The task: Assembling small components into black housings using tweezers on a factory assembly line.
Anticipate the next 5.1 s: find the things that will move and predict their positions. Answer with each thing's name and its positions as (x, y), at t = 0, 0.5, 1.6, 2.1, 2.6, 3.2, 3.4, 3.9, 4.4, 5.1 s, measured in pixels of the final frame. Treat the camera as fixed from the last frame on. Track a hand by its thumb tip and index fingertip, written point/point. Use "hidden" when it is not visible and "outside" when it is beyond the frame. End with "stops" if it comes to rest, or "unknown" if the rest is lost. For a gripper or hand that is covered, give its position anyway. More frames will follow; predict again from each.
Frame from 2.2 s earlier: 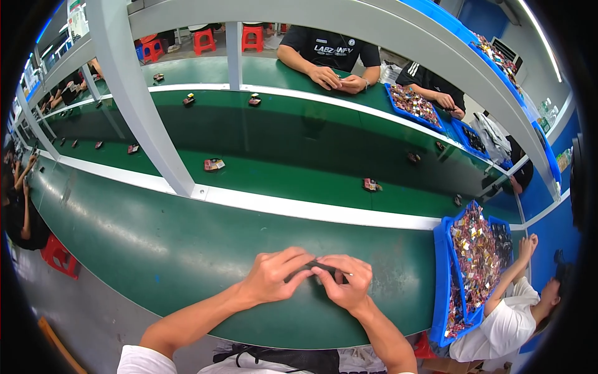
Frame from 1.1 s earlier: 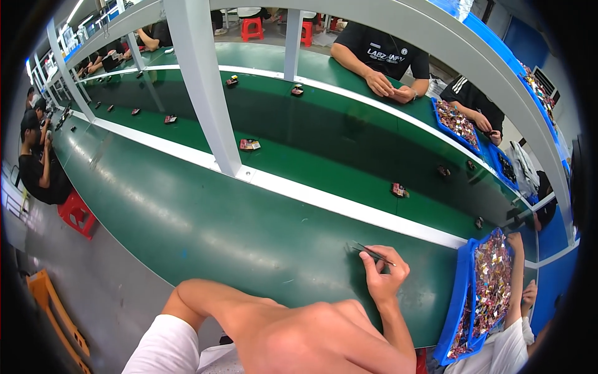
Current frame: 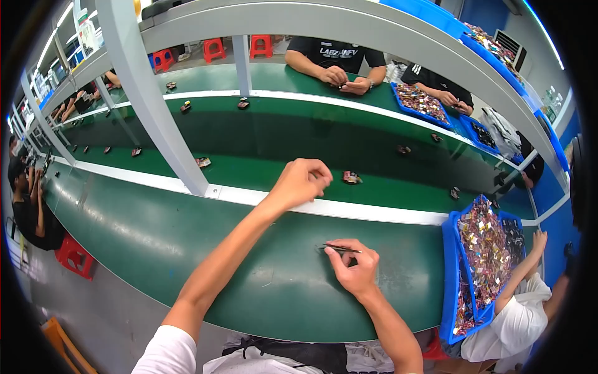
black tweezers: (341, 249) (340, 248) (350, 254) (355, 247) (355, 246) (357, 255) (355, 256) (356, 254) (355, 255) (352, 260)
black housing with wired components: (351, 178) (344, 176) (319, 236) (324, 240) (326, 242) (328, 246) stops
left hand: (328, 182)/(329, 183) (337, 170)/(329, 172) (317, 236)/(317, 234) (320, 240)/(322, 236) (322, 244)/(326, 237) stops
right hand: (330, 249)/(336, 243) (331, 248)/(336, 242) (342, 254)/(346, 249) (344, 248)/(347, 243) (346, 247)/(347, 245) (342, 253)/(346, 251) (340, 254)/(344, 252) (341, 254)/(345, 252) (341, 253)/(346, 250) (336, 258)/(340, 255)

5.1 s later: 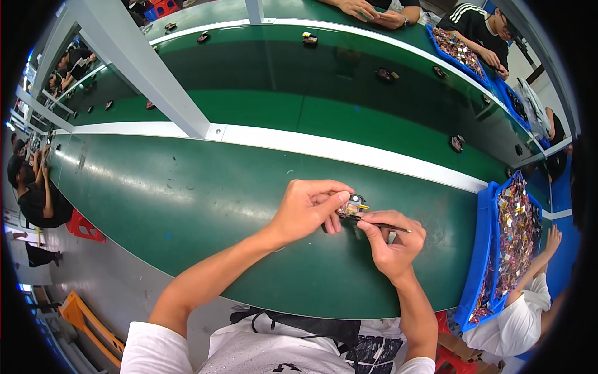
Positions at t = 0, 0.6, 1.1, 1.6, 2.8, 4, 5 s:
black tweezers: (381, 224) (372, 231) (389, 210) (371, 215) (376, 205) (381, 208) (382, 208)
black housing with wired components: (352, 207) (347, 207) (311, 128) (209, 100) stops
black housing with wired components: (456, 143) (456, 143) (456, 143) (456, 143) (340, 188) (345, 211) (346, 212)
left hand: (345, 198)/(351, 192) (345, 202)/(350, 195) (306, 113)/(307, 111) (384, 103)/(380, 103) (334, 171)/(336, 167) (338, 204)/(341, 195) (337, 206)/(340, 195)
right hand: (362, 219)/(368, 217) (355, 220)/(357, 223) (374, 205)/(381, 204) (360, 212)/(368, 211) (364, 209)/(369, 202) (367, 209)/(371, 205) (369, 210)/(372, 205)

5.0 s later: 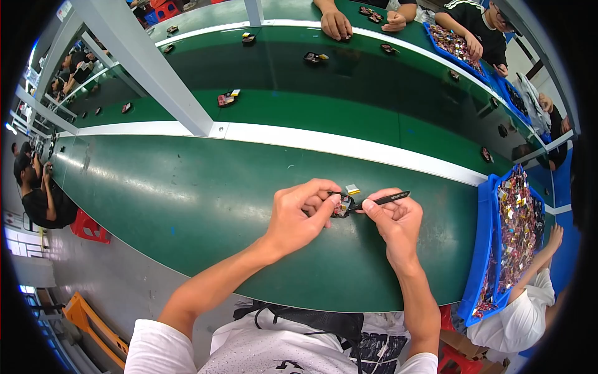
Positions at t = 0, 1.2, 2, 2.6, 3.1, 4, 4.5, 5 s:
black tweezers: (380, 201) (388, 206) (382, 223) (382, 218) (381, 221) (366, 235) (381, 204) (378, 205)
black housing with wired components: (343, 204) (348, 205) (347, 205) (349, 205) (346, 201) (342, 205) (325, 137) (285, 105)
left hand: (336, 200)/(338, 189) (337, 199)/(345, 190) (336, 195)/(345, 191) (339, 202)/(346, 191) (338, 197)/(344, 185) (338, 202)/(341, 191) (317, 137)/(318, 132) (291, 118)/(286, 104)
right hand: (367, 203)/(370, 199) (373, 207)/(379, 201) (361, 219)/(367, 218) (365, 216)/(372, 214) (361, 217)/(370, 215) (349, 221)/(350, 226) (367, 201)/(375, 199) (367, 201)/(375, 200)

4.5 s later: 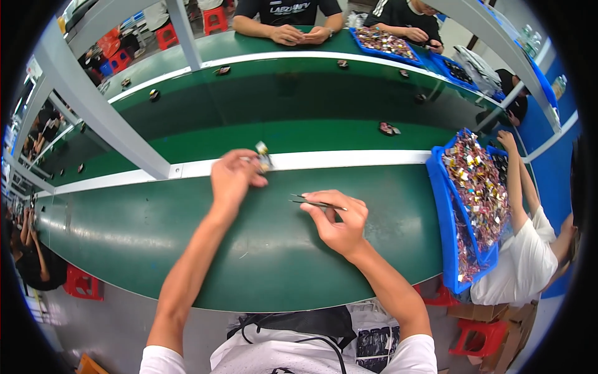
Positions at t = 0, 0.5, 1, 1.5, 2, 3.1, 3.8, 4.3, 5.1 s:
black tweezers: (319, 204) (319, 207) (301, 203) (327, 211) (322, 208) (345, 208) (348, 205) (351, 208) (358, 221)
black housing with wired components: (263, 160) (225, 140) stops
left hand: (256, 162)/(257, 157) (231, 150)/(225, 139) (261, 210)/(265, 209) (290, 213)/(287, 209) (309, 209)/(305, 211) (304, 213)/(302, 220) (295, 219)/(294, 222) (304, 195)/(301, 217) (299, 213)/(306, 222)
right hand: (305, 205)/(311, 200) (308, 205)/(314, 202) (291, 205)/(297, 201) (318, 211)/(319, 205) (330, 209)/(333, 202) (348, 209)/(350, 203) (349, 206)/(351, 200) (348, 208)/(349, 203) (347, 220)/(349, 216)

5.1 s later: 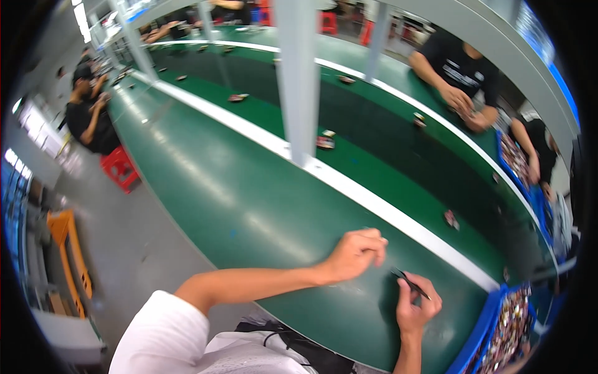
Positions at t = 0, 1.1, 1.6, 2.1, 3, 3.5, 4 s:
black tweezers: (412, 285) (411, 268) (415, 267) (431, 279) (421, 287) stops
black housing with wired components: (451, 220) (451, 220) (448, 218) (409, 271) (402, 272) stops
left hand: (375, 249)/(375, 260) (428, 183)/(418, 183) (417, 173)/(413, 171) (389, 248)/(388, 248) (393, 266)/(396, 261) stops
right hand: (404, 279)/(410, 277) (404, 270)/(412, 271) (406, 269)/(414, 270) (422, 276)/(425, 274) (412, 283)/(418, 281) stops

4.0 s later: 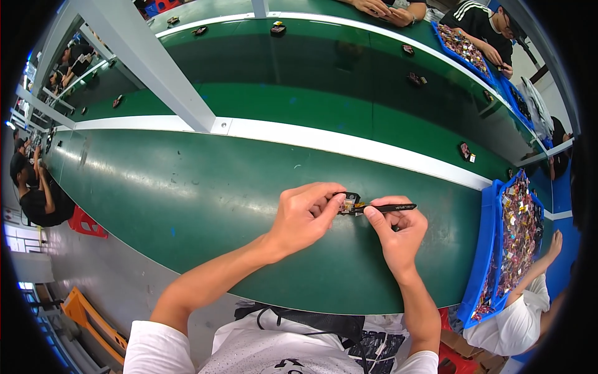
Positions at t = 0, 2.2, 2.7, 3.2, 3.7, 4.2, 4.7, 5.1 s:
black tweezers: (385, 209) (382, 220) (382, 226) (384, 235) (372, 232) (382, 213) (382, 206) (383, 206)
black housing with wired components: (349, 204) (350, 206) (351, 208) (352, 207) (343, 201) (277, 87) (261, 89) (261, 89)
black housing with wired components: (465, 151) (465, 151) (465, 151) (465, 151) (465, 151) (465, 151) (465, 151) (398, 127)
left hand: (340, 198)/(344, 189) (341, 195)/(347, 192) (342, 197)/(348, 194) (347, 209)/(349, 195) (336, 195)/(335, 185) (267, 78)/(254, 70) (407, 119)/(397, 118) (400, 119)/(392, 119)
right hand: (369, 208)/(375, 203) (365, 217)/(372, 213) (361, 222)/(367, 220) (360, 224)/(364, 227) (354, 219)/(357, 221) (370, 205)/(378, 205) (373, 203)/(380, 203) (372, 203)/(381, 201)

